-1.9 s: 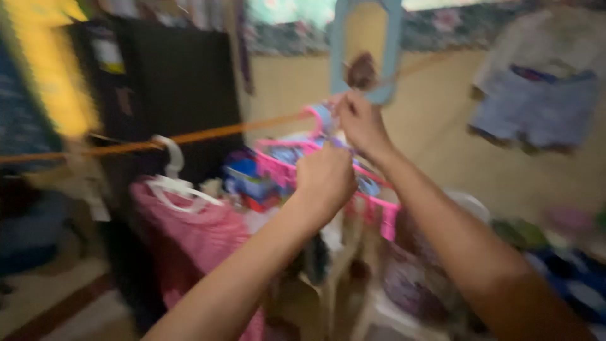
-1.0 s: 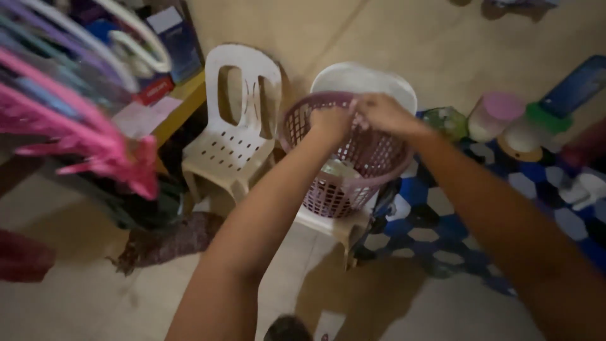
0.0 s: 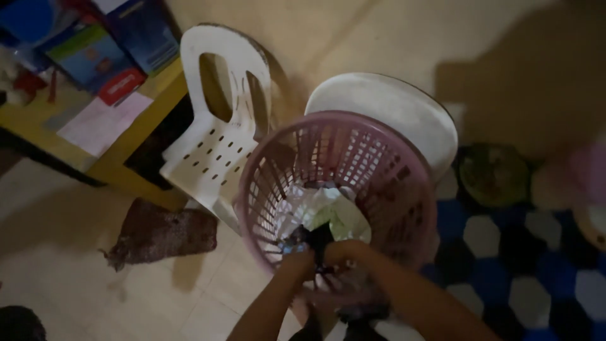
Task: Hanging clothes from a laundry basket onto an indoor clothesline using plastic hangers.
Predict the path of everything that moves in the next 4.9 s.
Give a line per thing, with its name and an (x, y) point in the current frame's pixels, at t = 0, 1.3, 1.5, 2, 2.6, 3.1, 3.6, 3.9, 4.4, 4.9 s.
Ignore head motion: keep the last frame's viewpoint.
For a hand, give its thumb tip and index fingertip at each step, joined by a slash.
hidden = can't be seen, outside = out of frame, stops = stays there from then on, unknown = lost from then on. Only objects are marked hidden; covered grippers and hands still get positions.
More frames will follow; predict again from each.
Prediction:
black shorts with pink trim: (319, 241) (307, 235) (325, 220) (376, 200) (295, 220) (323, 240) (308, 202) (302, 219) (316, 205) (316, 242)
left hand: (302, 297)/(299, 280) (311, 261)/(281, 221) (287, 216)/(299, 196) (307, 183)/(324, 182) (237, 188)/(247, 161) (311, 201)/(330, 208) (279, 160)/(280, 167) (323, 219)/(284, 185) (310, 223)/(293, 200) (321, 204)/(318, 200)
right hand: (337, 272)/(331, 271) (330, 242)/(321, 222) (347, 190)/(343, 182) (291, 189)/(305, 197) (333, 172)/(330, 171) (319, 188)/(320, 185) (329, 200)/(323, 210) (319, 185)/(320, 197) (342, 165)/(329, 177) (321, 223)/(315, 190)

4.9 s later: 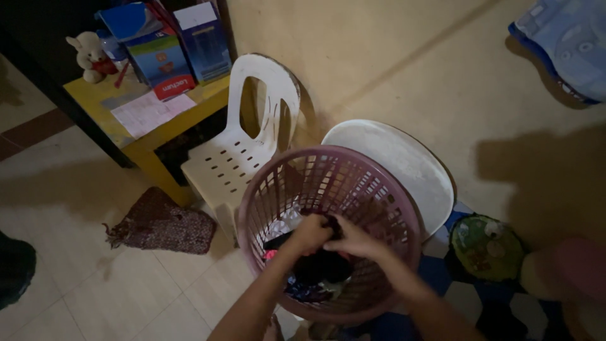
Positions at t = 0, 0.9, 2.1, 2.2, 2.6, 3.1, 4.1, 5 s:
black shorts with pink trim: (320, 258) (332, 236) (306, 228) (315, 232) (324, 243) (341, 228) (368, 254) (328, 251)
left hand: (330, 228)/(327, 225) (314, 206)/(316, 204) (245, 194)/(258, 192) (279, 197)/(280, 190) (327, 222)/(323, 201) (288, 211)/(291, 213) (379, 211)/(378, 211) (337, 203)/(346, 203)
right hand: (326, 244)/(327, 214) (362, 205)/(359, 200) (378, 206)/(377, 204) (364, 222)/(363, 218) (331, 216)/(328, 208) (382, 191)/(369, 191) (356, 222)/(344, 222) (339, 232)/(337, 208)

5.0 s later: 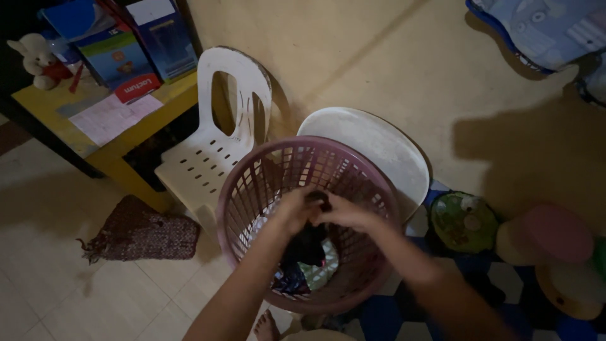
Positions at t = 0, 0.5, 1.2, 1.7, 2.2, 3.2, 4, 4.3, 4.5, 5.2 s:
black shorts with pink trim: (306, 237) (322, 219) (301, 223) (327, 230) (299, 208) (313, 224) (287, 204) (333, 205) (331, 221) (315, 225)
left hand: (311, 188)/(320, 188) (298, 208)/(299, 193) (322, 186)/(326, 198) (335, 186)/(341, 195) (261, 194)/(268, 200) (282, 223)/(279, 219) (327, 178)/(341, 185) (363, 186)/(369, 190) (347, 195)/(330, 192) (264, 197)/(271, 203)
right hand: (315, 217)/(313, 193) (324, 168)/(311, 165) (321, 199)/(314, 202) (319, 204)/(310, 202) (369, 176)/(364, 169) (321, 192)/(316, 196) (320, 200)/(310, 201) (319, 203)/(309, 203) (328, 207)/(319, 207) (369, 188)/(364, 187)

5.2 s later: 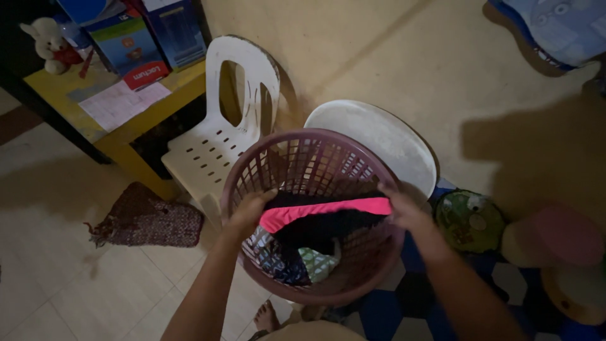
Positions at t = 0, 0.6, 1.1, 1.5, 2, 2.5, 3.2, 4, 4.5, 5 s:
black shorts with pink trim: (322, 220) (314, 225) (311, 218) (310, 235) (324, 214) (293, 233) (307, 229) (314, 238) (357, 215) (314, 235)
left hand: (273, 190)/(279, 196) (273, 190)/(284, 192) (257, 187)/(270, 184) (320, 209)/(328, 198) (292, 195)/(294, 200) (317, 188)/(320, 200) (287, 187)/(288, 186) (336, 202)/(338, 201) (304, 209)/(299, 202) (339, 181)/(342, 195)
right hand: (377, 185)/(373, 184) (362, 193)/(348, 193) (369, 190)/(367, 185) (322, 213)/(320, 195) (351, 168)/(338, 166) (319, 203)/(317, 207) (304, 209)/(300, 212) (327, 216)/(325, 204) (369, 170)/(353, 176) (361, 200)/(352, 200)

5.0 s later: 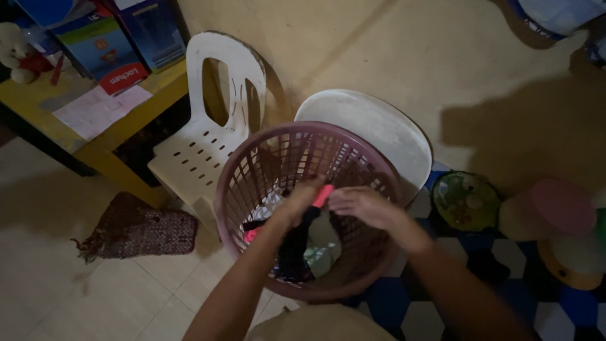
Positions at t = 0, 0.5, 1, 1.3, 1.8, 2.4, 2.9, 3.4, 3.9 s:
black shorts with pink trim: (298, 232) (338, 222) (316, 202) (311, 186) (304, 216) (314, 219) (312, 227) stops
left hand: (319, 177)/(325, 190) (356, 178)/(357, 197) (241, 175)/(247, 173) (235, 162)/(245, 148) (278, 177)/(289, 181) (283, 187)/(287, 193) (297, 190)/(304, 195) (306, 206)/(301, 203) (300, 192)/(306, 196)
right hand: (343, 195)/(335, 195) (323, 199)/(312, 198) (392, 168)/(381, 169) (408, 164)/(398, 163) (326, 208)/(326, 199) (338, 181)/(328, 189) (327, 187)/(322, 184) (316, 192)/(311, 197) (316, 184)/(309, 185)

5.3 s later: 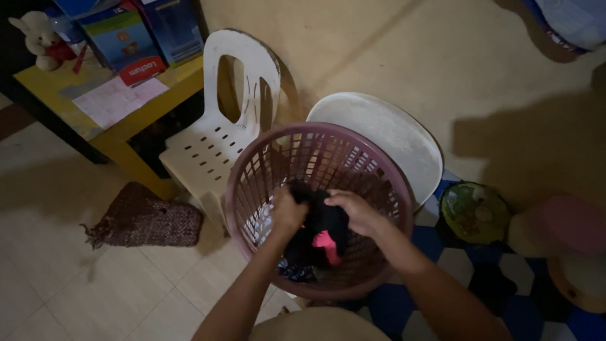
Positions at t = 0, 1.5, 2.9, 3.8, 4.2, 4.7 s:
black shorts with pink trim: (317, 227) (324, 236) (325, 238) (371, 244) (321, 214) (321, 226)
left hand: (304, 206)/(293, 190) (287, 196)/(286, 194) (283, 172)/(297, 178) (404, 220)/(411, 221) (265, 172)/(269, 168) (299, 193)/(307, 190)
right hand: (328, 201)/(320, 197) (341, 224)/(331, 205) (371, 221)/(360, 221) (355, 205)/(347, 206) (401, 190)/(391, 189) (365, 208)/(361, 197)

